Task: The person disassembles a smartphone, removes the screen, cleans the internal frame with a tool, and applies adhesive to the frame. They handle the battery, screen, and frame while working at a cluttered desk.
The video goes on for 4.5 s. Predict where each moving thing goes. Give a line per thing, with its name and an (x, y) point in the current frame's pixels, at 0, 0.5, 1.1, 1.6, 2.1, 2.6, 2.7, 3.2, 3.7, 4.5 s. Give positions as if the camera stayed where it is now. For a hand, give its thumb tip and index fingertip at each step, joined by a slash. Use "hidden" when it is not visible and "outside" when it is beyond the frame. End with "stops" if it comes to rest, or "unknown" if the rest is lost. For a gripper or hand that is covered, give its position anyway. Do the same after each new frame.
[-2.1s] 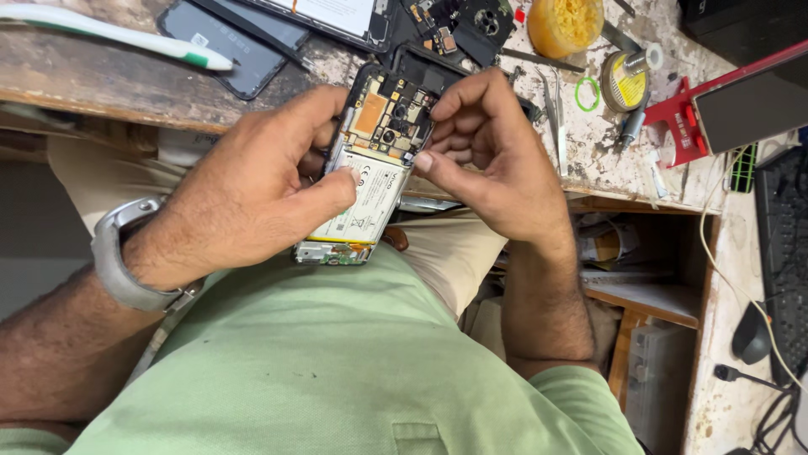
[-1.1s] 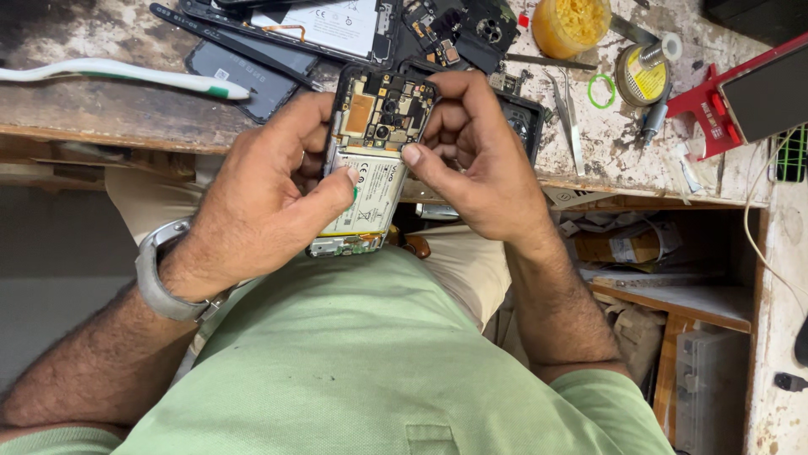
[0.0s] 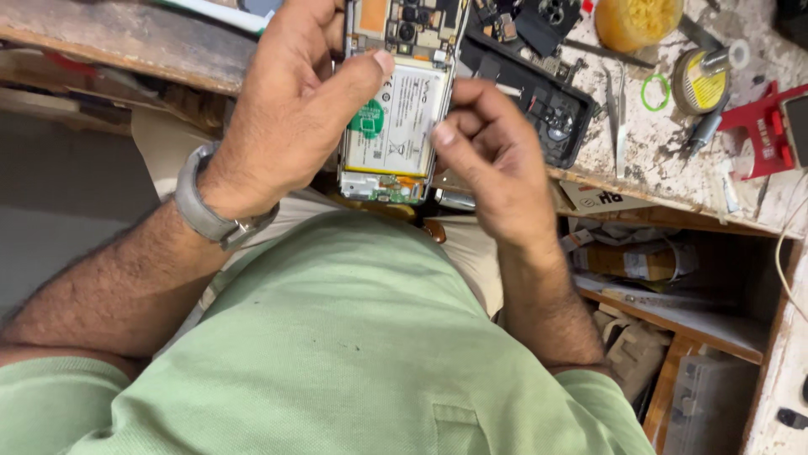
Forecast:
opened smartphone frame with battery: (395, 88) (401, 76) (411, 85) (393, 72) (399, 81) (401, 84) (401, 85) (387, 81) (374, 74) (390, 37)
left hand: (392, 55)/(395, 9) (389, 69)/(384, 23) (394, 89)/(385, 18) (375, 65)/outside (381, 86)/(372, 12) (380, 84)/(372, 7) (381, 83)/(373, 7) (371, 74)/outside (361, 61)/outside (387, 52)/outside
right hand: (436, 131)/(432, 102) (432, 85)/(434, 84) (435, 86)/(437, 73) (424, 79)/(422, 49) (444, 77)/(433, 58) (436, 79)/(437, 81) (438, 78)/(434, 78) (427, 82)/(457, 52) (422, 114)/(459, 55) (431, 133)/(420, 105)

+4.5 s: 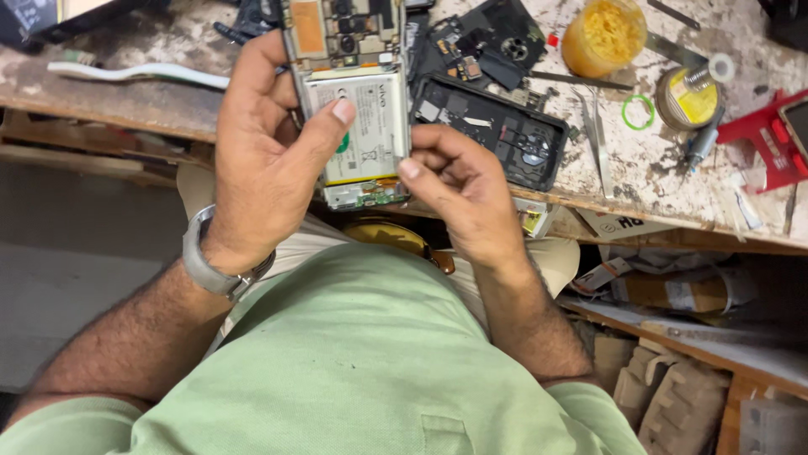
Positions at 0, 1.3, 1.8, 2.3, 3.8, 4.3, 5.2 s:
opened smartphone frame with battery: (353, 91) (261, 94) (272, 60) (276, 71) (253, 19) (211, 65) (205, 92)
phone screen with flex cable: hidden outside outside outside (324, 12) (285, 71) (285, 146)
large blue protective film: hidden outside outside outside (319, 2) (278, 59) (282, 132)
left hand: (343, 104)/(320, 46) (158, 39)/(289, 7) (173, 0)/(331, 3) (171, 6)/(332, 2) (297, 70)/outside (234, 91)/(310, 19) (202, 153)/(338, 62)
right hand: (405, 171)/(397, 147) (347, 230)/(343, 185) outside outside (322, 103)/outside (297, 288)/(247, 76) (360, 68)/outside

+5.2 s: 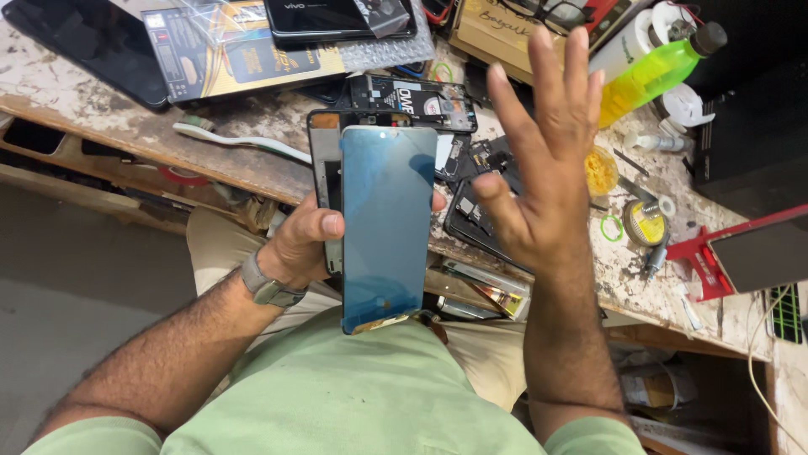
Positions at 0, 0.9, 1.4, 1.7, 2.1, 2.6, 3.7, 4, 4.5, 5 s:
opened smartphone frame with battery: (331, 177) (322, 159) (308, 163) (306, 156) (310, 159) (335, 175) (247, 167) (292, 169) (291, 156) (310, 161)
phone screen with flex cable: (385, 225) (383, 183) (381, 184) (379, 185) (380, 190) (410, 198) (359, 194) (374, 188) (376, 183) (389, 186)
large blue protective film: (385, 215) (382, 176) (378, 179) (377, 179) (378, 184) (409, 194) (353, 190) (367, 182) (367, 176) (383, 180)
left hand: (338, 223)/(419, 168) (341, 191)/(395, 134) (339, 194)/(369, 158) (330, 184)/(369, 151) (334, 186)/(386, 145) (376, 252)/(372, 163) (347, 254)/(344, 157) (331, 205)/(342, 145) (324, 185)/(347, 153) (338, 185)/(361, 157)
right hand: (469, 186)/(478, 81) (413, 278)/(431, 252) (417, 278)/(435, 277) (428, 271)/(444, 287) (427, 279)/(455, 286) (417, 276)/(430, 276) (424, 276)/(438, 292) (425, 275)/(435, 299) (425, 275)/(435, 299) (411, 277)/(437, 255)

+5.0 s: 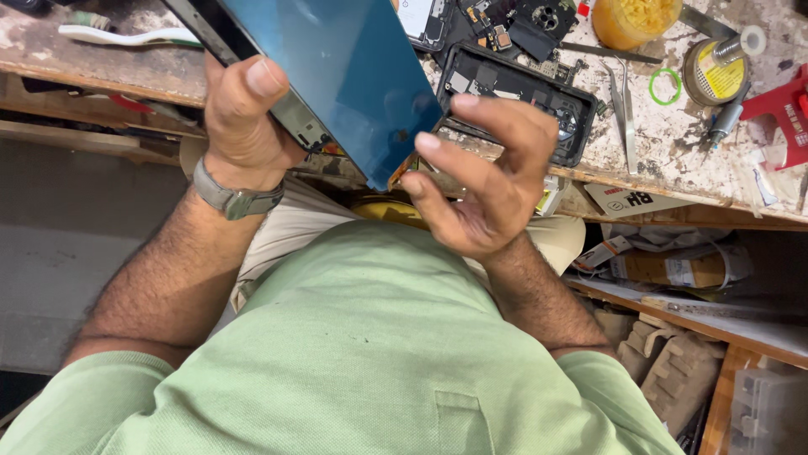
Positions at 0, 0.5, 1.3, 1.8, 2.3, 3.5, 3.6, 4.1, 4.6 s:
opened smartphone frame with battery: (234, 44) (255, 39) (269, 41) (239, 19) (230, 19) (231, 16) (232, 21) (228, 24) (205, 31)
phone screen with flex cable: (347, 63) (351, 63) (358, 51) (337, 22) (333, 12) (331, 18) (332, 22) (335, 27) (304, 31)
large blue protective film: (341, 57) (344, 57) (351, 44) (331, 16) (327, 6) (325, 10) (325, 15) (328, 21) (297, 24)
small blue film strip: hidden hidden hidden hidden hidden (394, 117) (394, 120) (394, 130) (416, 128)
left hand: (276, 73)/(308, 29) (285, 71)/(340, 18) (290, 54)/outside (314, 65)/outside (338, 81)/outside (324, 75)/outside (322, 77)/outside (310, 82)/outside (298, 91)/outside
right hand: (399, 181)/(424, 150) (401, 163)/(413, 144) (401, 172)/(430, 178) (388, 183)/(415, 145) (412, 150)/(416, 145) (418, 148)/(421, 146) (420, 147)/(423, 146) (429, 146)/(428, 144) (436, 137)/(438, 141)

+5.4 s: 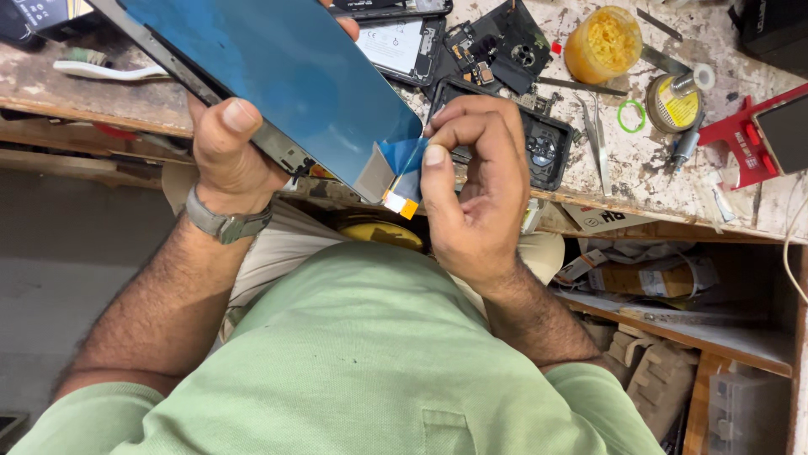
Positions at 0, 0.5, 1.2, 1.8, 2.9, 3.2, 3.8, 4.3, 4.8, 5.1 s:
opened smartphone frame with battery: (196, 82) (193, 79) (147, 74) (167, 51) (196, 68) (259, 85) (333, 120) (335, 124) (319, 104) (325, 111)
phone screen with flex cable: (284, 76) (278, 81) (251, 87) (270, 66) (297, 90) (343, 142) (377, 174) (379, 180) (371, 157) (375, 166)
large blue protective film: (278, 70) (272, 75) (246, 81) (266, 59) (304, 83) (350, 131) (386, 165) (387, 170) (378, 145) (391, 150)
small blue film strip: (403, 157) (415, 145) (500, 80) outside (502, 5) stops
left hand: (258, 112)/(299, 12) (249, 121)/(293, 1) (196, 122)/(280, 11) (226, 105)/outside (217, 109)/(331, 15) (281, 151)/(379, 54) (352, 176)/(400, 118) (358, 176)/(410, 115) (337, 158)/(390, 100) (340, 163)/(393, 104)
right hand: (435, 151)/(441, 155) (449, 136)/(452, 141) (530, 86)/(535, 86) outside (555, 225)/(463, 128) (458, 87)/(474, 60) (377, 80)/(345, 63) (391, 84)/(384, 86) (411, 107)/(420, 116) (426, 127)/(425, 142)

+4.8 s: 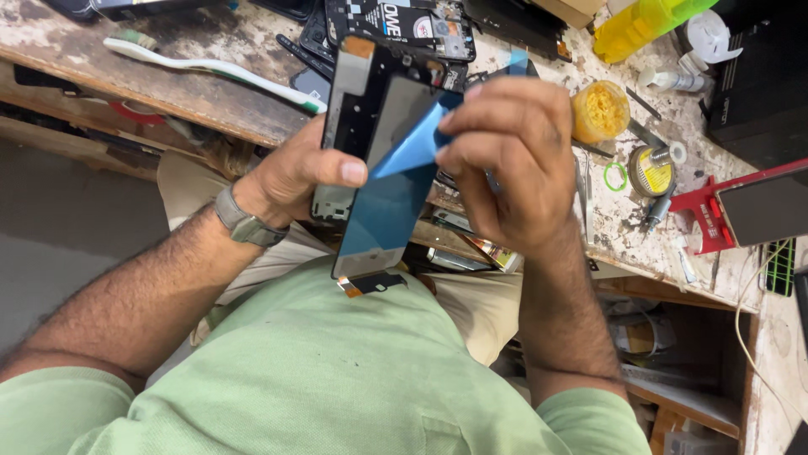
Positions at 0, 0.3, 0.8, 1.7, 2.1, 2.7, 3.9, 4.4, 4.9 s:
opened smartphone frame with battery: (356, 126) (360, 134) (335, 117) (187, 23) (212, 41) (322, 66) (416, 45) (433, 89) (433, 89)
phone screen with flex cable: (394, 181) (396, 189) (385, 166) (276, 56) (292, 61) (400, 91) (501, 159) (485, 153) (446, 199)
large blue protective film: (401, 171) (413, 177) (411, 174) (544, 99) outside (530, 1) (530, 1) hidden hidden
left hand: (368, 176)/(415, 134) (370, 181)/(417, 138) (350, 155)/(397, 106) (236, 80)/(310, 7) (270, 86)/(324, 3) (383, 138)/(392, 50) (402, 58)/outside (455, 42)/(463, 57) (463, 69)/(516, 180)
right hand: (442, 143)/(452, 151) (452, 161)/(454, 173) (450, 192)/(450, 203) (657, 35)/(665, 34) outside (396, 194)/(453, 71) (549, 190)/(582, 104) (545, 184)/(542, 87) (505, 185)/(471, 130)

